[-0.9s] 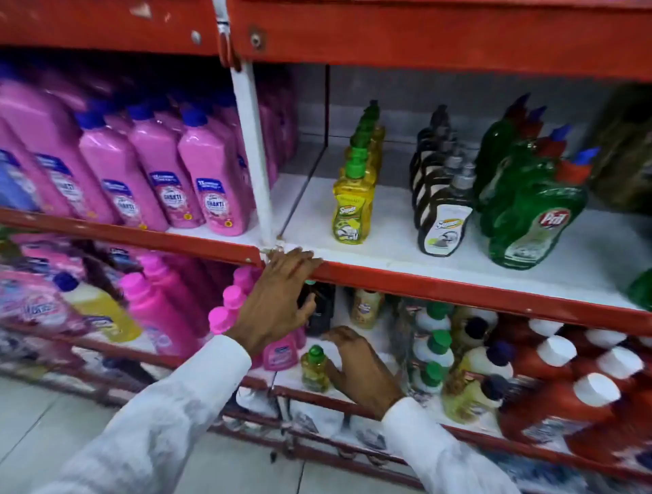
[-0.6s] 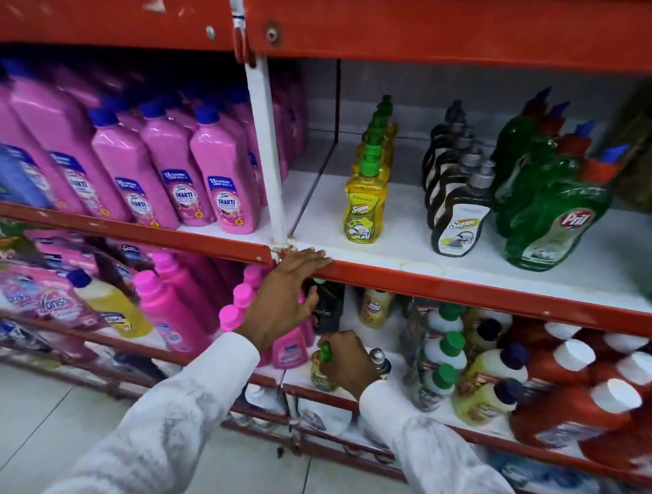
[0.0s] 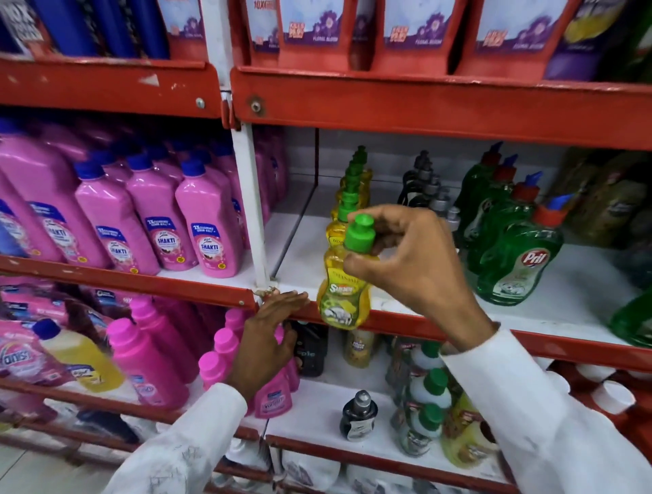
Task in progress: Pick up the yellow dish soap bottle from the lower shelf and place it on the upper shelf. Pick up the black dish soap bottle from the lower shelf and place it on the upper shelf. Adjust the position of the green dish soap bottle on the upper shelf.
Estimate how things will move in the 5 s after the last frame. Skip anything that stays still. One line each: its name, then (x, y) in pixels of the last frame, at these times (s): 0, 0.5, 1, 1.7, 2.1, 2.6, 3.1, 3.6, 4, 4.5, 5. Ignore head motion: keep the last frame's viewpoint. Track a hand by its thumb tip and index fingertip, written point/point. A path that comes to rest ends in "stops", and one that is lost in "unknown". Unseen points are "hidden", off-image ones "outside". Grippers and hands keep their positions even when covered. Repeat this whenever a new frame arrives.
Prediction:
yellow dish soap bottle with green cap: (345, 280) (327, 265) stops
black dish soap bottle with grey cap: (359, 418) (359, 418) (359, 418) (398, 389) (461, 283) (431, 281) (426, 278) stops
green Pril dish soap bottle: (636, 319) (636, 319) (636, 319) (636, 319) (636, 319) (636, 319) (636, 319) outside outside (540, 277) (530, 281)
left hand: (285, 327)/(303, 298) (294, 336)/(308, 296) (322, 350)/(338, 305) (350, 337)/(365, 310) (378, 336)/(383, 311) (392, 345)/(392, 316) (436, 368)/(445, 331) (454, 370)/(458, 327) (453, 370)/(460, 327) (454, 372)/(459, 330) (504, 330)/(499, 320)
right hand: (346, 261)/(348, 225) (318, 245)/(325, 219) (379, 376)/(375, 355) (396, 381)/(398, 361) (458, 259)/(468, 227) (429, 262)/(438, 229) (546, 323)/(572, 300) (640, 294)/outside (603, 285)/outside (500, 281)/(554, 273) (549, 309)/(578, 284)

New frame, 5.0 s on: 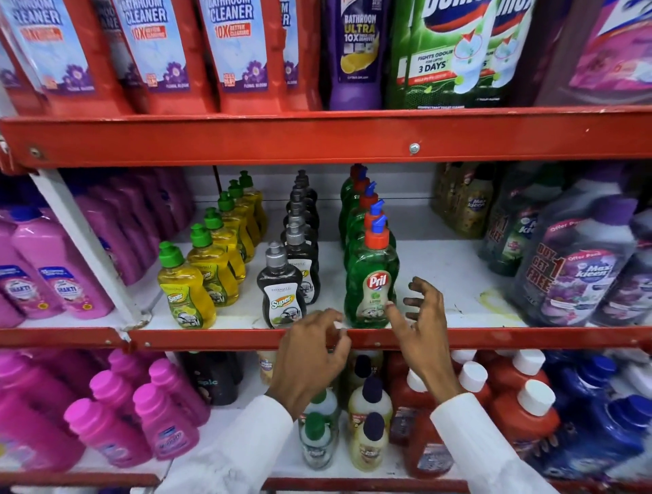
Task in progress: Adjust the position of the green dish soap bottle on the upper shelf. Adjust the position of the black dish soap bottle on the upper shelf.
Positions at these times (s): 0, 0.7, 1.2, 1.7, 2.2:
black dish soap bottle with grey cap: (281, 291) (281, 291) (281, 291) (283, 289) (299, 291)
left hand: (344, 332)/(344, 323) (365, 309)/(354, 290) (347, 313)/(336, 281) (269, 319)/(261, 292) (283, 316)/(281, 296)
right hand: (386, 305)/(413, 278) (387, 308)/(393, 286) (406, 304)/(418, 289) (294, 312)/(300, 285) (306, 314)/(314, 295)

